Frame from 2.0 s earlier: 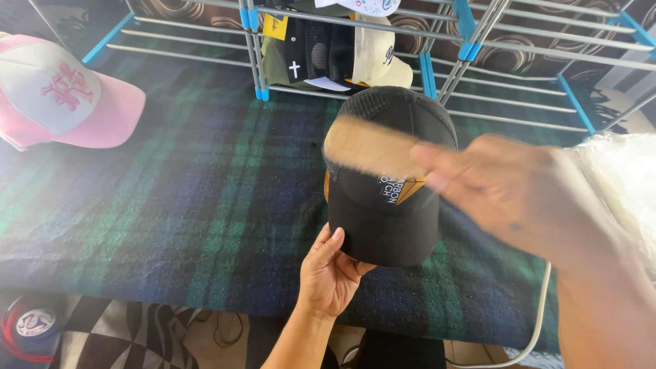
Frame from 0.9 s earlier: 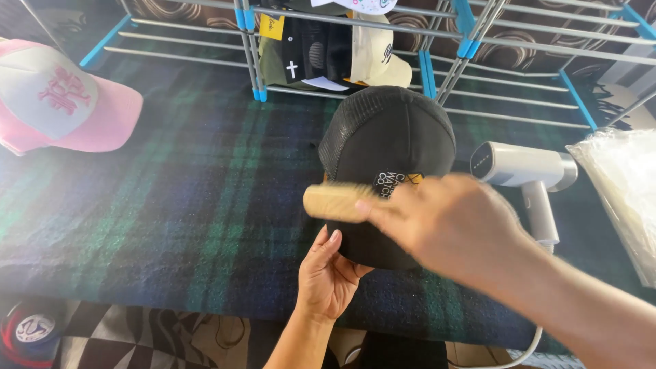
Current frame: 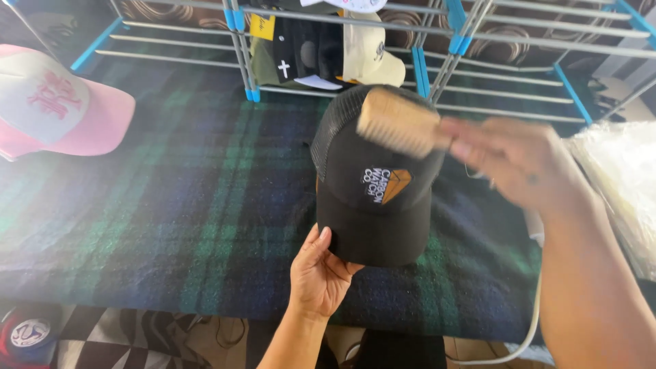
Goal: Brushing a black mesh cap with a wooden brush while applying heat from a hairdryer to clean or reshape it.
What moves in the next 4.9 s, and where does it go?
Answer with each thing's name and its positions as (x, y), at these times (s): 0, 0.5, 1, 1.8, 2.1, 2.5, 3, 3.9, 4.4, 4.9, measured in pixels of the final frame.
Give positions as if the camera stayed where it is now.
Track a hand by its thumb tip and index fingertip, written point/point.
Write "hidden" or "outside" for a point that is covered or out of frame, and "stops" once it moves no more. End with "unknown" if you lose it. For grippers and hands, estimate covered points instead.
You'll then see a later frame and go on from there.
wooden brush: (408, 125) (389, 194) (412, 211) (415, 109) (402, 106) (490, 84) (452, 180) (452, 115) (469, 164) (448, 104)
left hand: (327, 230)/(336, 212) (329, 231)/(335, 217) (327, 230)/(336, 211) (325, 230)/(330, 209) (327, 232)/(319, 203) stops
right hand: (465, 151)/(448, 125) (432, 197)/(422, 185) (441, 222)/(442, 203) (462, 131)/(452, 109) (457, 124)/(441, 104) (518, 132)/(487, 122) (457, 218)/(457, 197) (480, 141)/(468, 138) (477, 203)/(471, 191) (467, 130)/(457, 132)

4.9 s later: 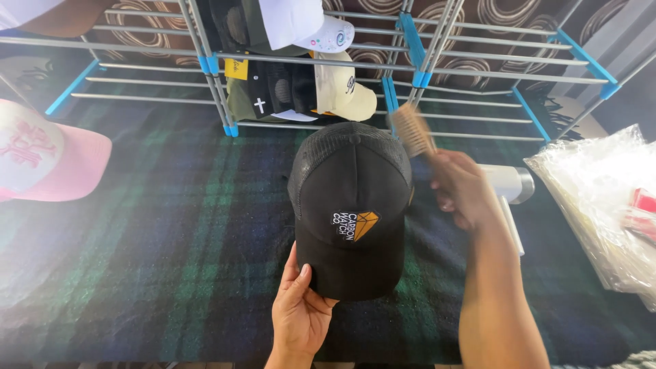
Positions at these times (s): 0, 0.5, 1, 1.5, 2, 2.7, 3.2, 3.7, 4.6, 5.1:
black mesh cap: (351, 210) (348, 215) (348, 215) (350, 212) (350, 211) (352, 211) (347, 210) (349, 213) (350, 208) (364, 203)
wooden brush: (415, 134) (470, 131) (352, 50) (377, 123) (313, 123) (322, 121) (329, 119) (347, 113) (276, 172) (271, 188)
left hand: (307, 269)/(301, 239) (291, 266)/(274, 241) (350, 123)/(351, 94) (344, 116)/(361, 104) (301, 121)/(306, 127) (291, 156)/(294, 163) (305, 124)/(311, 130) (309, 114)/(324, 107) (252, 177)/(264, 174) (253, 210)/(254, 189)
right hand: (434, 159)/(426, 160) (470, 189)/(479, 169) (381, 187)/(380, 164) (396, 192)/(403, 164) (401, 189)/(405, 160) (403, 186)/(409, 160) (399, 191)/(412, 166) (402, 188)/(410, 156) (404, 183)/(419, 157) (429, 227)/(439, 205)

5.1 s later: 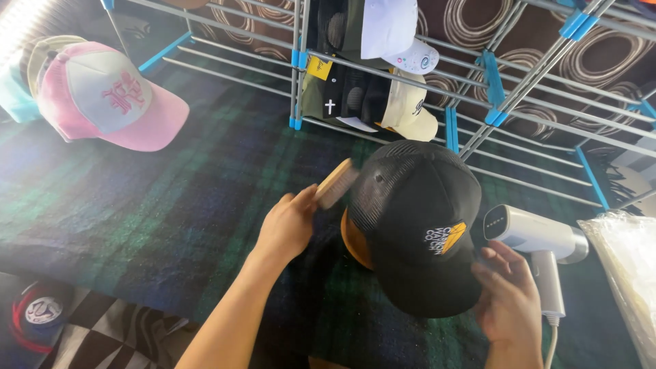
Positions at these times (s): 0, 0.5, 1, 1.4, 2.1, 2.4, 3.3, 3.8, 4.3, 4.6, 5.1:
black mesh cap: (415, 223) (424, 207) (418, 212) (417, 210) (420, 211) (426, 216) (419, 210) (413, 211) (425, 211) (432, 214) (430, 218)
wooden brush: (333, 186) (355, 190) (331, 212) (331, 230) (359, 220) (420, 185) (375, 142) (334, 241) (360, 226) (392, 223) (373, 238)
left hand: (313, 202)/(316, 183) (344, 243)/(328, 201) (331, 260)/(321, 224) (334, 264)/(319, 236) (357, 269)/(342, 234) (368, 223)/(391, 183) (348, 159)/(354, 162) (343, 272)/(330, 244) (362, 280)/(350, 247) (374, 269)/(380, 247) (358, 285)/(353, 251)
right hand: (480, 264)/(493, 245) (485, 195)/(490, 187) (472, 206)/(472, 182) (475, 210)/(478, 186) (479, 215)/(481, 191) (474, 218)/(483, 191) (474, 219)/(482, 191) (472, 218)/(482, 190) (481, 220)/(485, 192) (480, 223)/(489, 194) (467, 243)/(490, 208)

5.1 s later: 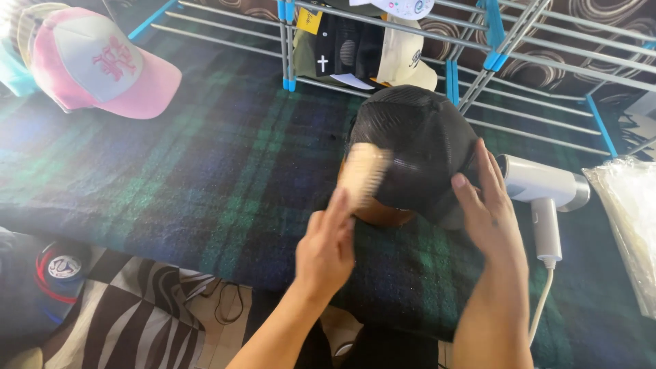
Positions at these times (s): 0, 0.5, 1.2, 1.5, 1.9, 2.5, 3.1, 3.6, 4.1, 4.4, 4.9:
black mesh cap: (415, 154) (406, 142) (407, 145) (409, 142) (409, 142) (414, 146) (417, 142) (416, 144) (420, 146) (413, 147) (409, 144)
wooden brush: (361, 179) (300, 140) (315, 164) (347, 217) (447, 186) (386, 216) (419, 178) (443, 163) (403, 238) (517, 169) (509, 113)
left hand: (349, 225)/(341, 192) (346, 169)/(332, 172) (365, 193)/(343, 195) (360, 241)/(367, 235) (383, 228)/(383, 202) (363, 203)/(371, 199) (337, 191)/(365, 190) (353, 185)/(362, 189) (339, 164)/(347, 177) (347, 135)/(346, 144) (361, 180)/(357, 186)
right hand: (454, 179)/(479, 144) (467, 217)/(469, 188) (465, 210)/(465, 187) (437, 256)/(432, 238) (470, 236)/(461, 219) (437, 239)/(428, 228) (454, 216)/(442, 202) (471, 204)/(467, 184) (438, 250)/(449, 260) (502, 208)/(522, 180) (501, 145)/(510, 133)

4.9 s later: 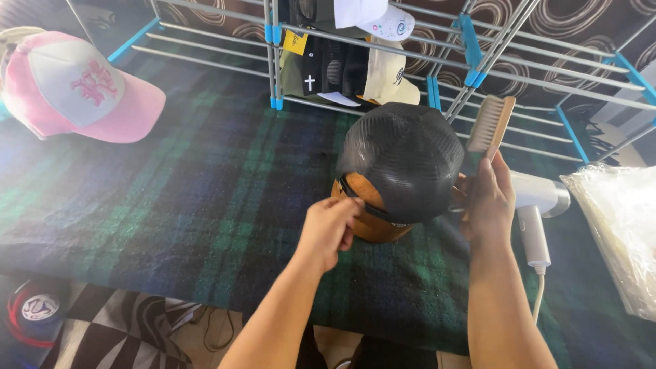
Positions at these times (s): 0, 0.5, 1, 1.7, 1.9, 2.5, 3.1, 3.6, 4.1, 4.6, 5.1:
black mesh cap: (401, 163) (402, 161) (395, 163) (393, 164) (392, 160) (393, 160) (395, 145) (401, 151) (402, 156) (403, 155) (411, 158)
wooden brush: (493, 131) (490, 116) (422, 142) (424, 124) (343, 226) (348, 223) (333, 140) (343, 167) (362, 230) (455, 179) (459, 212)
left hand: (355, 200)/(351, 206) (362, 200)/(346, 172) (334, 174)/(338, 159) (324, 179)/(332, 167) (303, 172)/(324, 167) (291, 166)/(321, 165) (327, 187)/(325, 171) (299, 177)/(315, 168) (330, 186)/(335, 165) (340, 188)/(338, 164) (340, 188)/(338, 165)
right hand: (487, 162)/(494, 149) (486, 145)/(489, 133) (460, 186)/(456, 152) (459, 165)/(451, 125) (392, 245)/(357, 221) (386, 249)/(364, 224) (376, 177)/(362, 145) (386, 211)/(375, 182) (419, 252)/(400, 228) (494, 218)/(485, 185) (448, 246)/(468, 226)

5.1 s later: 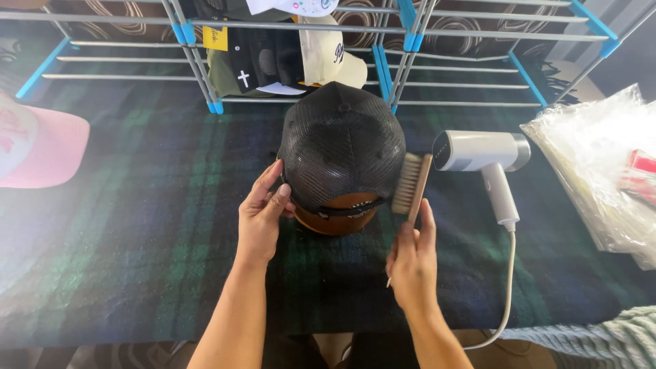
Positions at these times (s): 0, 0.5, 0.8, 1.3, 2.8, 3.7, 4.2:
black mesh cap: (341, 149) (343, 149) (341, 150) (340, 151) (316, 159) (327, 160) (329, 159)
wooden brush: (413, 190) (406, 183) (431, 113) (462, 140) (334, 224) (341, 254) (428, 158)
left hand: (285, 190)/(279, 165) (285, 191)/(279, 167) (287, 189)/(277, 165) (262, 146)/(264, 145) (277, 213)/(284, 205) (247, 218)/(282, 204) (271, 218)/(282, 204)
right hand: (407, 227)/(425, 201) (407, 229)/(421, 195) (440, 159)/(441, 136) (456, 172)/(463, 152) (394, 231)/(351, 227) (385, 266)/(364, 253) (450, 189)/(440, 170)

